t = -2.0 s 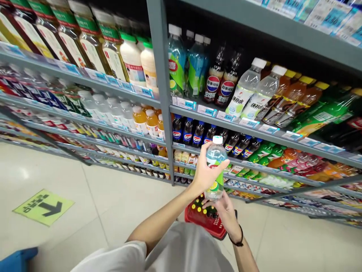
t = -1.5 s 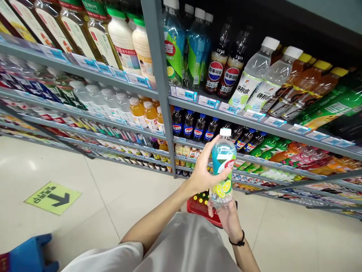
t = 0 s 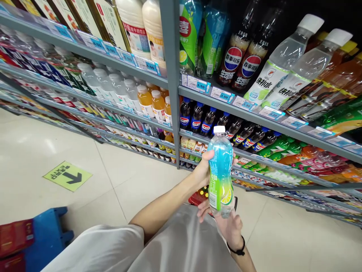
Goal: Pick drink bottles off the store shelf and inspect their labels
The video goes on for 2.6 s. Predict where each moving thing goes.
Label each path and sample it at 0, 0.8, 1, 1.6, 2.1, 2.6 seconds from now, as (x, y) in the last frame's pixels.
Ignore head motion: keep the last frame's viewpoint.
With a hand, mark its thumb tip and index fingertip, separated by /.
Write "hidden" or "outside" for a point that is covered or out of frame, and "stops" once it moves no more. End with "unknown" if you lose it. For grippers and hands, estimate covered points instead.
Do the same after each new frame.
7up bottle with blue-green label: (221, 172) (226, 167) (226, 168) (224, 173) (211, 169) (215, 169)
left hand: (214, 152)/(230, 149) (239, 171)/(233, 149) (242, 174)/(232, 150) (241, 180)/(229, 154) (225, 164)/(216, 147) (212, 144)/(216, 143)
right hand: (237, 216)/(207, 200) (215, 192)/(231, 179) (215, 193)/(228, 177) (204, 199)/(210, 180) (217, 179)/(199, 185) (217, 191)/(228, 180)

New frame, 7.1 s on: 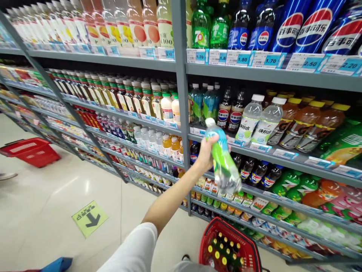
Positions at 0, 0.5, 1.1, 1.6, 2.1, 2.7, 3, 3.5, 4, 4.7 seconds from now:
7up bottle with blue-green label: (223, 157) (233, 206) (230, 218) (230, 214) (231, 219) (231, 218) (229, 217) (222, 209) (226, 209) (220, 211)
left hand: (217, 134)/(223, 134) (238, 198)/(231, 177) (240, 223)/(227, 184) (242, 220)/(231, 188) (243, 225)/(233, 194) (243, 222)/(233, 192) (240, 214)/(231, 190) (225, 194)/(223, 178) (224, 194)/(224, 182) (217, 197)/(226, 189)

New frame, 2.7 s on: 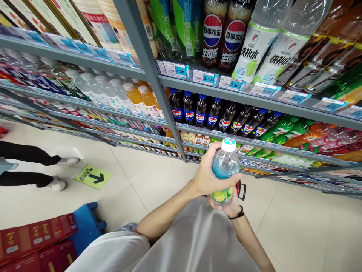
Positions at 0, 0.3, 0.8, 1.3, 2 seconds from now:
7up bottle with blue-green label: (225, 172) (222, 172) (215, 166) (218, 165) (213, 168)
left hand: (239, 178)/(228, 149) (237, 172)/(226, 147) (220, 154)/(216, 135) (219, 154)/(216, 139) (210, 161)/(220, 147)
right hand: (231, 180)/(214, 198) (229, 178)/(208, 196) (228, 190)/(214, 182) (218, 186)/(236, 173) (214, 198)/(228, 178)

